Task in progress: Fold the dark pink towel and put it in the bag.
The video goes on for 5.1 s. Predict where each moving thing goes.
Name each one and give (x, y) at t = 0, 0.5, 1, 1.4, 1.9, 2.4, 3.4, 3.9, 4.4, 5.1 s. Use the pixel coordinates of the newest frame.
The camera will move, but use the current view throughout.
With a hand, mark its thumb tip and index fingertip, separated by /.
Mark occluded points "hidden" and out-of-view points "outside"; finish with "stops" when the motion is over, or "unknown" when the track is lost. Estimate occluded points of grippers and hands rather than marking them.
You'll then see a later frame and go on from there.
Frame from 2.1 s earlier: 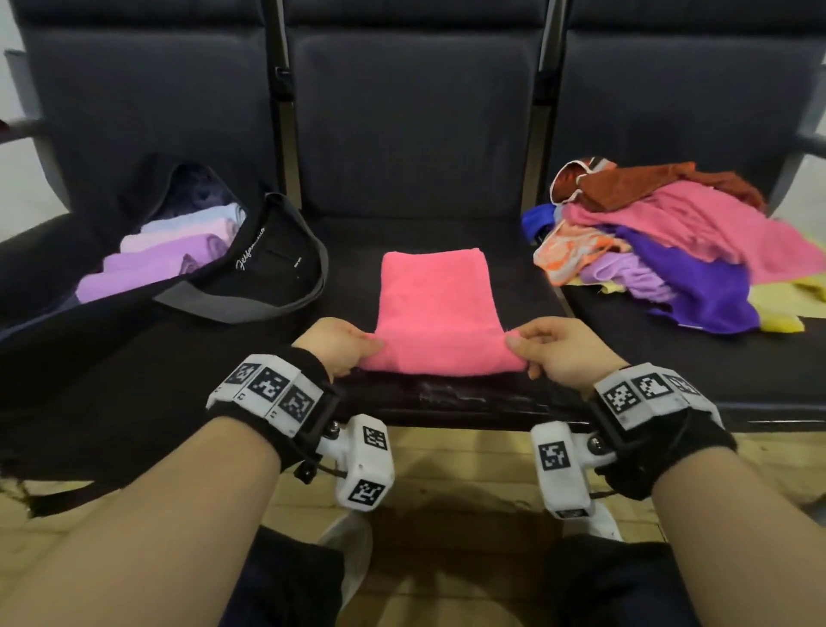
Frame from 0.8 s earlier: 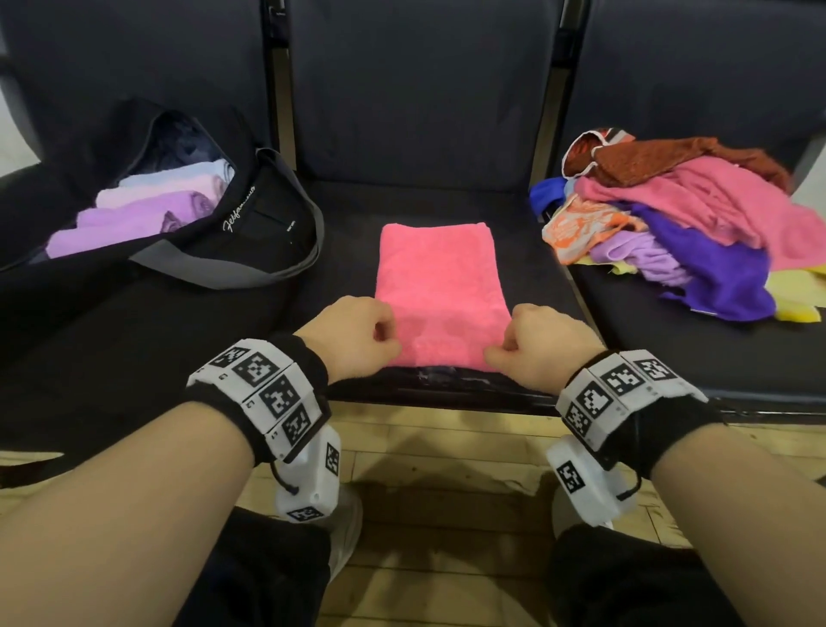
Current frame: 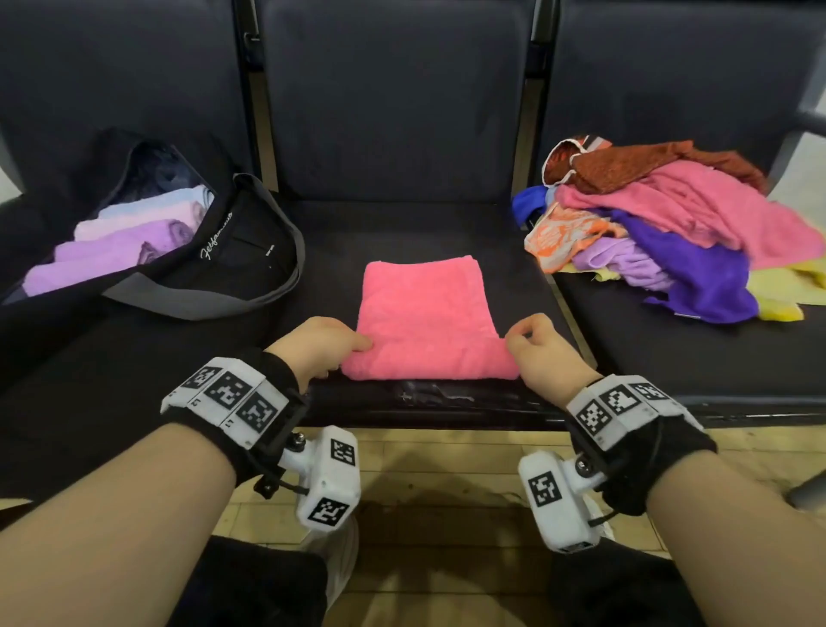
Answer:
dark pink towel: (427, 322) (424, 325) (428, 326) (433, 329) (435, 337) (441, 337) (438, 362) (443, 351) (439, 357) (448, 353)
left hand: (369, 339)/(364, 345) (376, 344)/(376, 346) (379, 379)/(372, 356) (373, 327)/(366, 329) (383, 328)/(373, 321) (391, 361)/(394, 338) (394, 331)/(389, 321) (404, 381)/(402, 330) (401, 322)/(380, 314) (392, 381)/(393, 331)
right hand: (508, 336)/(508, 336) (485, 341)/(484, 340) (481, 368)/(476, 343) (500, 331)/(508, 328) (498, 333)/(507, 337) (486, 379)/(485, 336) (493, 322)/(500, 322) (490, 372)/(483, 339) (496, 330)/(499, 311) (501, 377)/(491, 327)

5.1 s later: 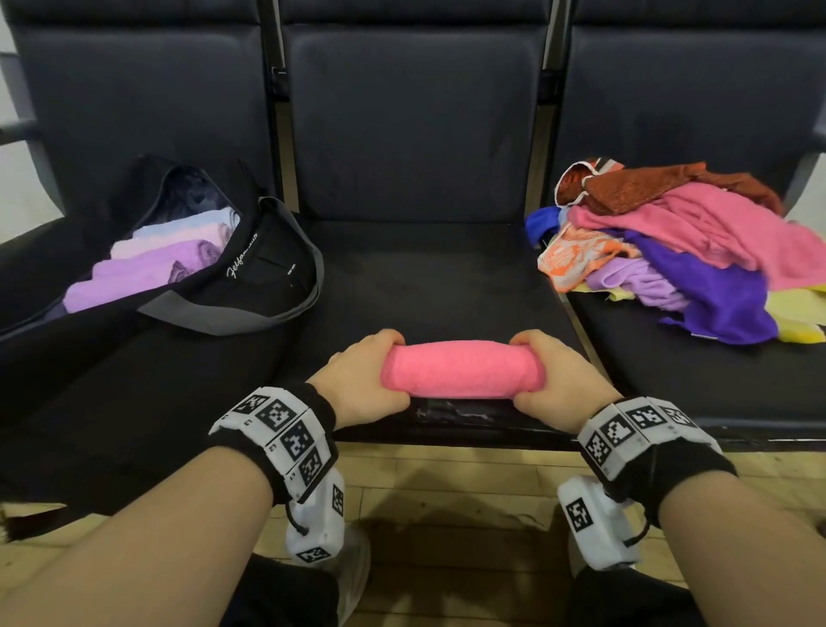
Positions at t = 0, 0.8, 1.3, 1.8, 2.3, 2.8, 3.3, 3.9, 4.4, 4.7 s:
dark pink towel: (462, 370) (460, 365) (460, 370) (439, 307) (269, 174) (118, 173) (44, 224) (80, 293) (124, 311) (121, 317)
left hand: (407, 397)/(409, 348) (381, 388)/(417, 348) (415, 336)/(412, 346) (377, 305)/(377, 304) (97, 153)/(185, 260) outside/(23, 214) outside outside/(2, 283) (45, 324)/(54, 326) (44, 310)/(48, 316)
right hand: (515, 395)/(506, 345) (543, 391)/(513, 354) (514, 348)/(521, 350) (509, 299)/(509, 284) (360, 114)/(349, 91) (161, 126)/(176, 109) (74, 175)/(99, 177) (130, 302)/(126, 268) (140, 305)/(148, 277) (131, 307)/(139, 282)

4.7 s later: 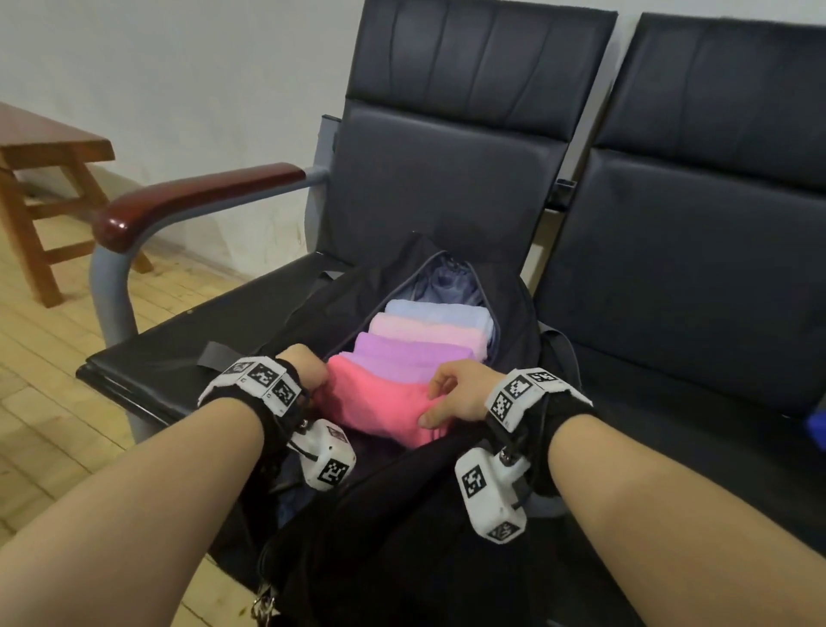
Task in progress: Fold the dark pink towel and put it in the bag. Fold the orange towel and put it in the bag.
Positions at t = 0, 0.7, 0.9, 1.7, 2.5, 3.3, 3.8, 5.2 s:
dark pink towel: (379, 405) (397, 402) stops
orange patterned towel with white trim: outside outside outside outside outside outside outside (675, 502)
left hand: (325, 379)/(319, 378) (352, 336)/(350, 382) (349, 323)/(353, 385) (682, 331)/(608, 366) outside outside outside (817, 599)/(789, 556)
right hand: (421, 425)/(430, 397) (439, 306)/(416, 391) (460, 296)/(423, 379) outside/(744, 447) outside outside outside outside

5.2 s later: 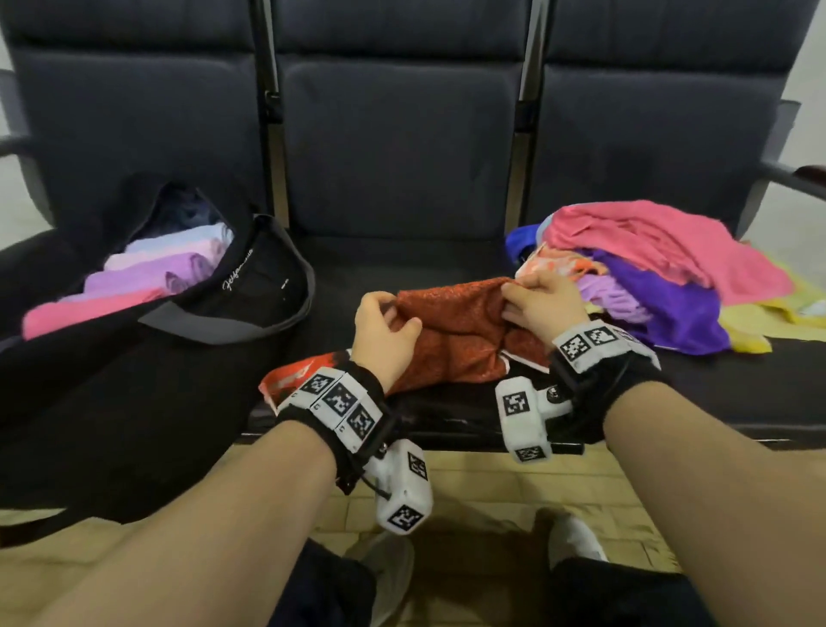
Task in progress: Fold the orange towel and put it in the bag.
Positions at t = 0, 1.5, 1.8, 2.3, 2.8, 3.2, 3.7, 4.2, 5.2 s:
orange patterned towel with white trim: (445, 334) (469, 307) (467, 259) (443, 279) (484, 333) (477, 320) (478, 322) (472, 324) (443, 348)
left hand: (414, 315)/(397, 297) (432, 286)/(425, 266) (505, 307)/(462, 270) (346, 279)/(343, 273) (416, 343)/(406, 333) (396, 287)/(381, 332) (400, 311)/(393, 310) (381, 279)/(374, 281) (425, 275)/(440, 276)
right hand: (502, 290)/(509, 292) (507, 278)/(497, 286) (494, 213)/(462, 215) (543, 216)/(537, 211) (581, 292)/(580, 287) (459, 342)/(448, 336) (456, 354)/(460, 360) (460, 373)/(469, 367) (436, 297)/(424, 297)

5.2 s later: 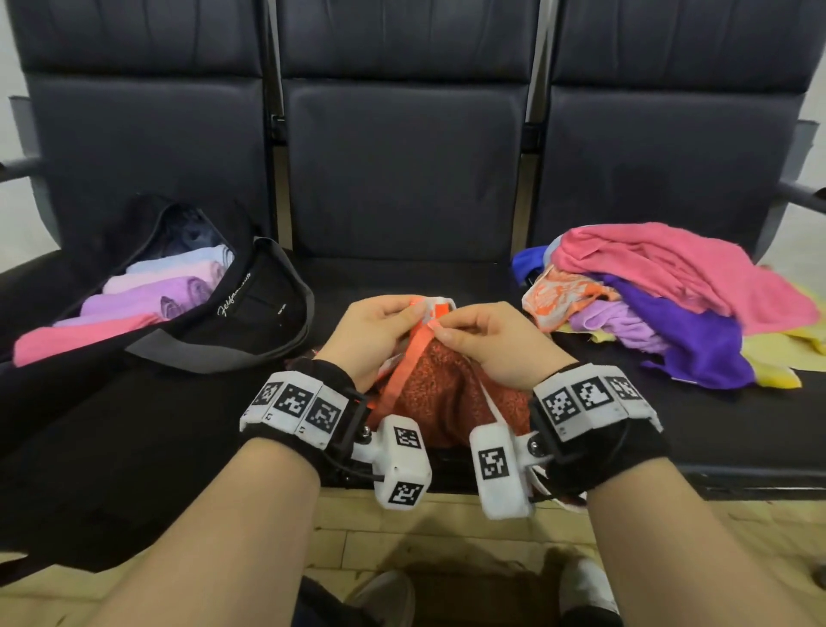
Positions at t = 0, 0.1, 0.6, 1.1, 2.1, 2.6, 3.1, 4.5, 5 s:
orange patterned towel with white trim: (441, 385) (440, 385) (438, 388) (434, 364) (417, 362) (414, 364) (417, 367) (471, 271) (474, 290)
left hand: (423, 306)/(440, 307) (427, 309)/(448, 312) (437, 317)/(451, 319) (365, 276)/(387, 279) (298, 262)/(320, 265) (278, 272)/(298, 273) (276, 276)/(288, 278) (307, 184)/(309, 172) (270, 176)/(280, 179)
right hand: (434, 330)/(421, 330) (437, 327)/(432, 325) (438, 329)/(443, 321) (478, 395)/(493, 388) (550, 367)/(535, 369) (540, 383)/(533, 380) (547, 378)/(550, 384) (657, 182)/(665, 183) (709, 154)/(704, 155)

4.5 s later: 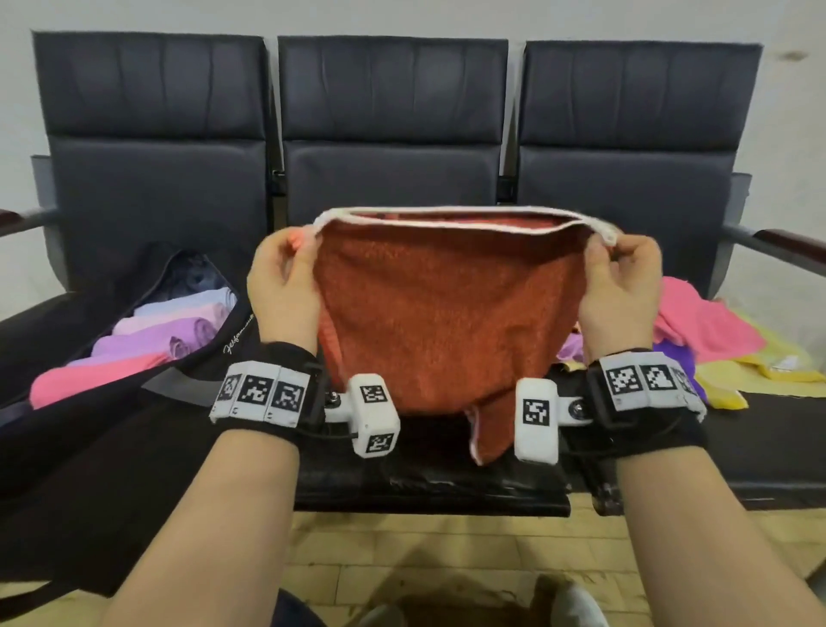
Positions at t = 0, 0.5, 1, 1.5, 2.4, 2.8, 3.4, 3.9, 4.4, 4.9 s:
orange patterned towel with white trim: (449, 314) (452, 330) (449, 377) (444, 375) (448, 378) (461, 373) (451, 287) (467, 307) (447, 348) (418, 360)
left hand: (312, 244)/(314, 236) (282, 238)/(289, 239) (326, 292)/(323, 307) (439, 318)/(435, 322) (401, 336)/(422, 312) (410, 352)/(384, 284) (401, 226)/(397, 203) (380, 185)/(381, 177) (387, 235)/(384, 228) (367, 382)/(364, 382)
right hand: (593, 242)/(599, 243) (628, 222)/(625, 223) (563, 306)/(560, 307) (448, 318)/(454, 321) (443, 330)/(463, 323) (486, 304)/(492, 289) (548, 227)/(562, 219) (574, 190)/(588, 184) (519, 240)/(532, 235) (473, 393)/(485, 390)

